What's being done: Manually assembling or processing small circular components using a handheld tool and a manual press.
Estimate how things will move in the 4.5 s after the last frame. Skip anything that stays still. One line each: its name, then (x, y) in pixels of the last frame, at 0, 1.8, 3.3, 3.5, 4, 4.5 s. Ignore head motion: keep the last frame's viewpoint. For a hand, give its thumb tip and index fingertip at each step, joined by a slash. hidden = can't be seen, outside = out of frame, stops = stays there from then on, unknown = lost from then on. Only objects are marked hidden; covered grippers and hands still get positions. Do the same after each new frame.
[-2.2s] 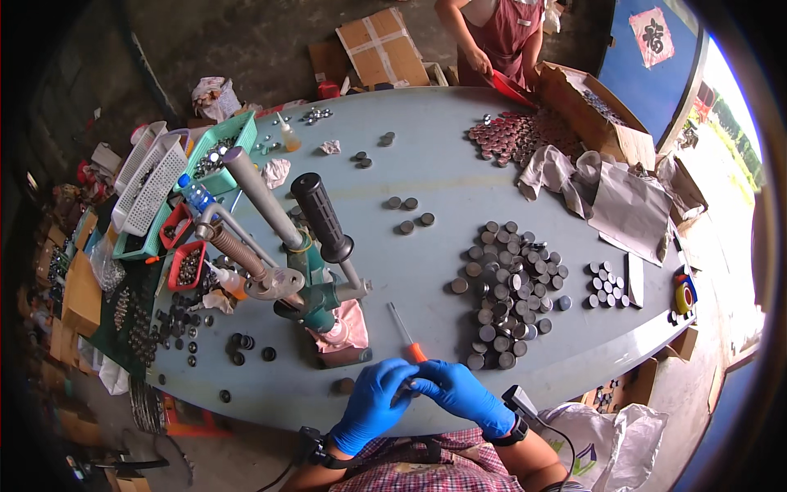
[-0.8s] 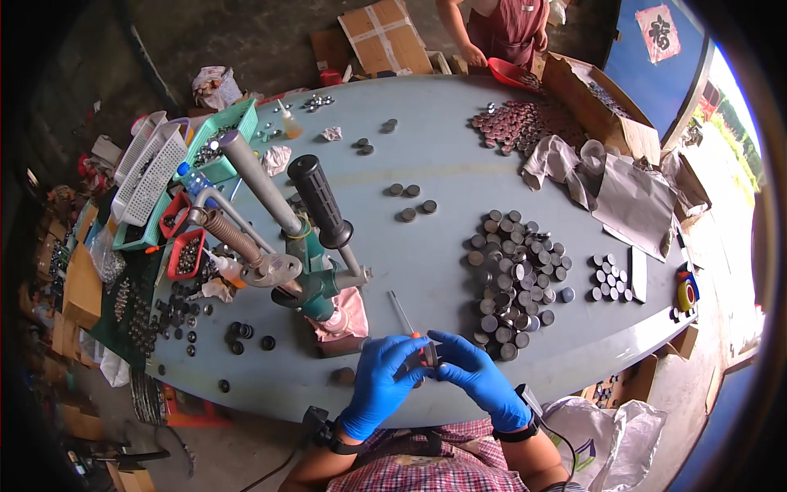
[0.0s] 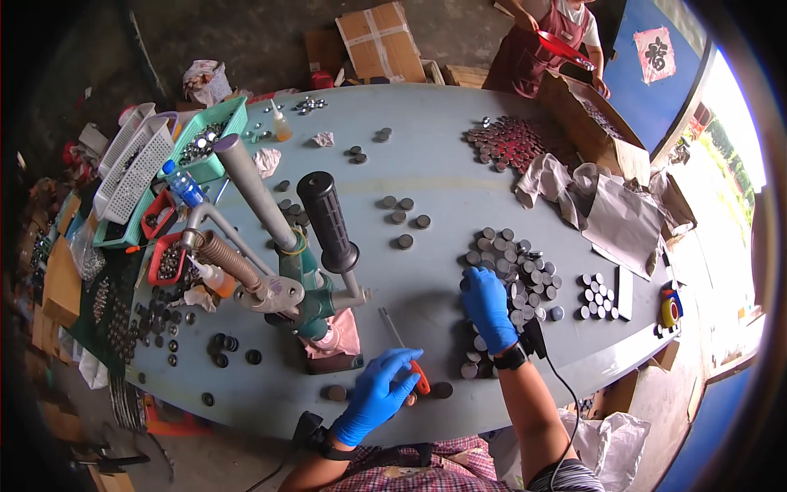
dark round metal cap: (467, 283) (379, 225) stops
dark round metal cap: hidden (438, 354) (416, 259) stops
dark round metal cap: hidden hidden hidden (465, 291) (437, 366) (423, 362)
left hand: (414, 377)/(417, 353) (429, 372)/(426, 344) (413, 379)/(417, 357) (419, 380)/(423, 357) (429, 382)/(428, 352) (420, 380)/(415, 347)
right hand: (464, 285)/(465, 281) (438, 362)/(434, 348) (453, 302)/(454, 291) (461, 297)/(463, 285) (463, 360)/(443, 358) (449, 364)/(431, 374)

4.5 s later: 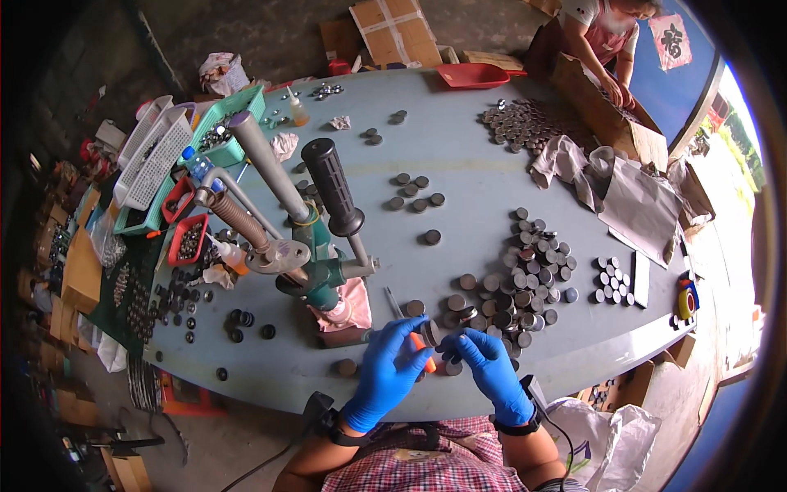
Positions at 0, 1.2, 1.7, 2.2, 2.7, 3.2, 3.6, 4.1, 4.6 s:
dark round metal cap: (430, 332) (426, 314) (421, 225) stops
dark round metal cap: (414, 307) (414, 307) (413, 309) (434, 352) (429, 352) (437, 218) stops
dark round metal cap: hidden hidden hidden (455, 301) (455, 301) (455, 301) (455, 298) (443, 356) (433, 345)
left hand: (428, 353)/(424, 318) (416, 343)/(413, 322) (394, 345)/(394, 325) (431, 367)/(427, 335) (428, 370)/(422, 336) (404, 353)/(403, 327) (427, 361)/(424, 332) (437, 372)/(435, 340) (431, 364)/(429, 332)
right hand: (458, 338)/(441, 349) (433, 317)/(434, 308) (422, 314)/(411, 296) (442, 345)/(426, 329) (444, 377)/(435, 371) (448, 266)/(462, 254) (460, 298)/(457, 288) (455, 353)/(448, 330) (434, 352)/(432, 330)

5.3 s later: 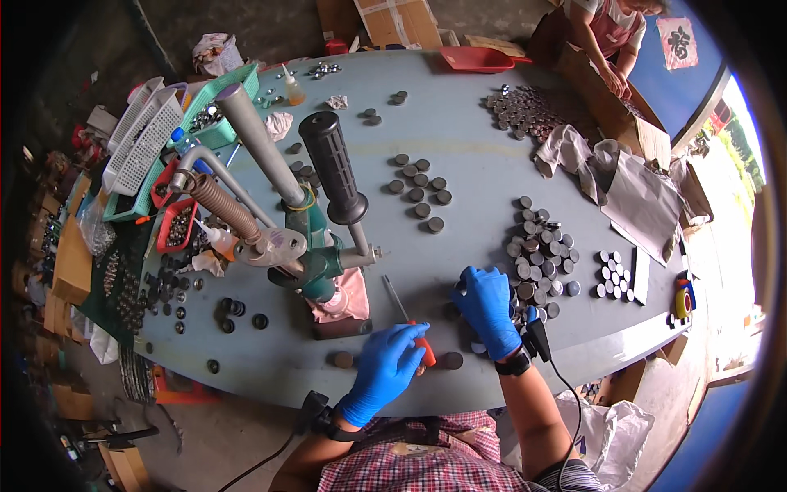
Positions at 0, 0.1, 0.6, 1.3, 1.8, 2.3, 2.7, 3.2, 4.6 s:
press lever with black grip: (332, 167) (332, 167) (332, 167) (332, 167) (332, 167) (332, 167) (332, 167) (332, 167) (365, 347)
dark round metal cap: (461, 289) (451, 297) (447, 353) (440, 347) (411, 320) (408, 319) (425, 339) (409, 364) (323, 306)
left hand: (420, 351)/(422, 327) (425, 353)/(422, 325) (438, 368)/(433, 335) (434, 363)/(428, 332) (394, 327)/(413, 328) (384, 322)/(417, 326) (411, 343)/(422, 334) (406, 371)/(400, 348) (336, 312)/(326, 300)
right hand: (451, 295)/(465, 285) (446, 304)/(451, 294) (454, 355)/(444, 331) (460, 379)/(460, 385) (455, 381)/(438, 379) (446, 384)/(432, 382) (452, 343)/(430, 333) (411, 368)/(425, 331) (396, 321)/(373, 347)

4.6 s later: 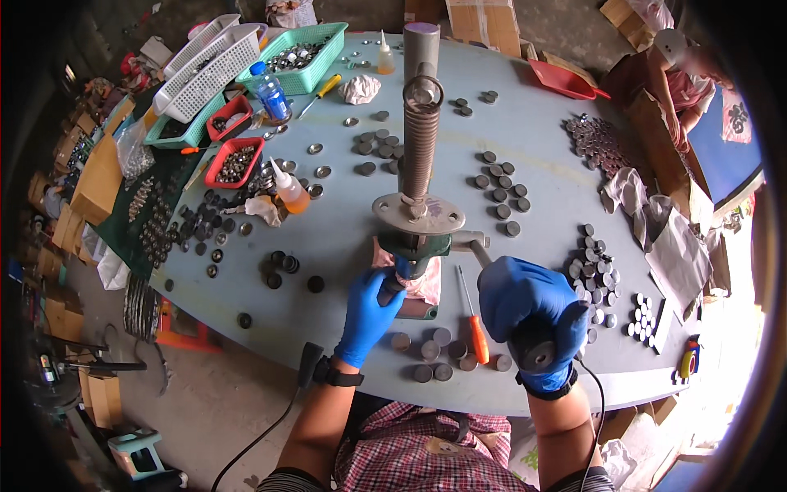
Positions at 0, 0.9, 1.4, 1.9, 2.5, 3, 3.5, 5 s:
press lever with black grip: (531, 335) (517, 150) stops
dark round metal cap: (393, 282) (437, 353) (499, 368) (496, 357) (469, 324) (443, 335) hidden hidden
dark round metal cap: (529, 312) (529, 312) (529, 312) (529, 312) (529, 312) (527, 312) (504, 337) (504, 402)
left hand: (401, 291)/(395, 276) (439, 374)/(441, 335) (496, 386)/(501, 353) (494, 375)/(490, 341) (444, 327)/(471, 329) (443, 348)/(444, 320) (491, 350)/(501, 321) (489, 414)/(509, 392)
right hand: (584, 312)/(502, 336) (507, 340)/(492, 328) (506, 356)/(492, 348) (497, 390)/(499, 398) (484, 395)/(479, 396) (514, 341)/(509, 328) (507, 345)/(509, 312) (503, 413)/(512, 386)

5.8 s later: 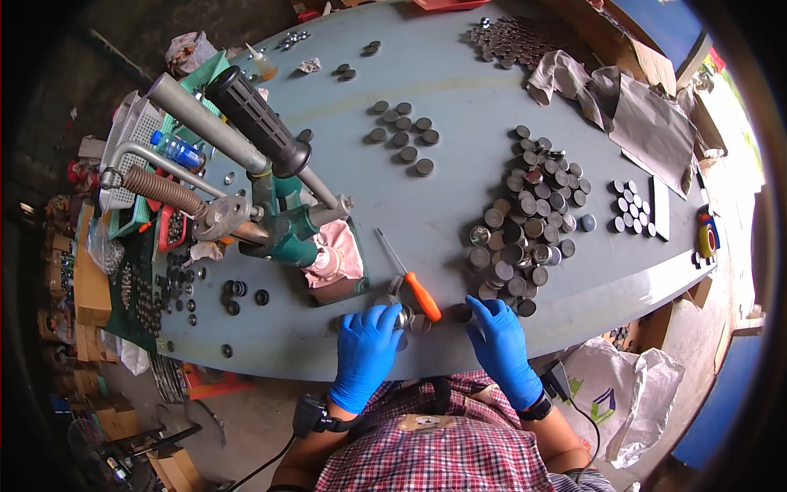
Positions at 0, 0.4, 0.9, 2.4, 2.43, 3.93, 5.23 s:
dark round metal cap: (461, 312) (450, 326) (442, 320) (422, 182) (422, 182) hidden hidden
dark round metal cap: hidden hidden hidden (448, 264) (445, 253) (407, 161) (407, 161)
dark round metal cap: hidden hidden hidden hidden hidden (449, 283) (460, 336)
left hand: (404, 335)/(402, 307) (442, 343)/(444, 311) (440, 337)/(432, 304) (438, 302)/(429, 266) (434, 299)/(425, 263) (448, 304)/(436, 270) (452, 343)/(451, 320)
right hand: (472, 328)/(469, 302) (450, 340)/(449, 313) (480, 321)/(464, 356) (440, 280)/(446, 260) (434, 268)/(442, 249) (485, 281)/(466, 317) (458, 348)/(464, 322)

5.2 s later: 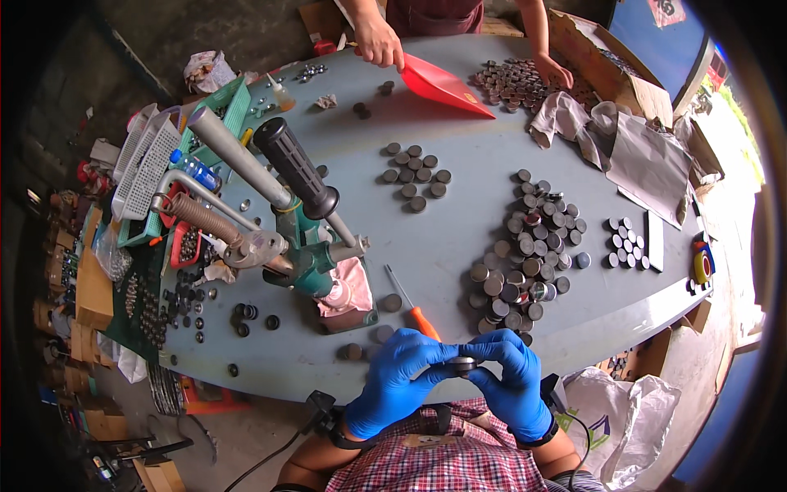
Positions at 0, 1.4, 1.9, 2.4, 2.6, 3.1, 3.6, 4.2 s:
dark round metal cap: (461, 363) (452, 336) (434, 199) stops
dark round metal cap: hidden hidden hidden (468, 317) (463, 334) (451, 327) (454, 343) (457, 382)
left hand: (454, 369)/(454, 348) (447, 355)/(446, 322) (413, 334)/(410, 306) (451, 339)/(449, 306) (456, 349)/(456, 318) (448, 344)/(443, 314) (451, 358)/(449, 330) (457, 383)/(454, 367)
right hand: (459, 374)/(465, 351) (467, 348)/(458, 329) (456, 262)/(468, 249) (474, 314)/(462, 307) (469, 332)/(456, 322) (478, 350)/(460, 342) (455, 353)/(459, 336) (450, 389)/(458, 371)

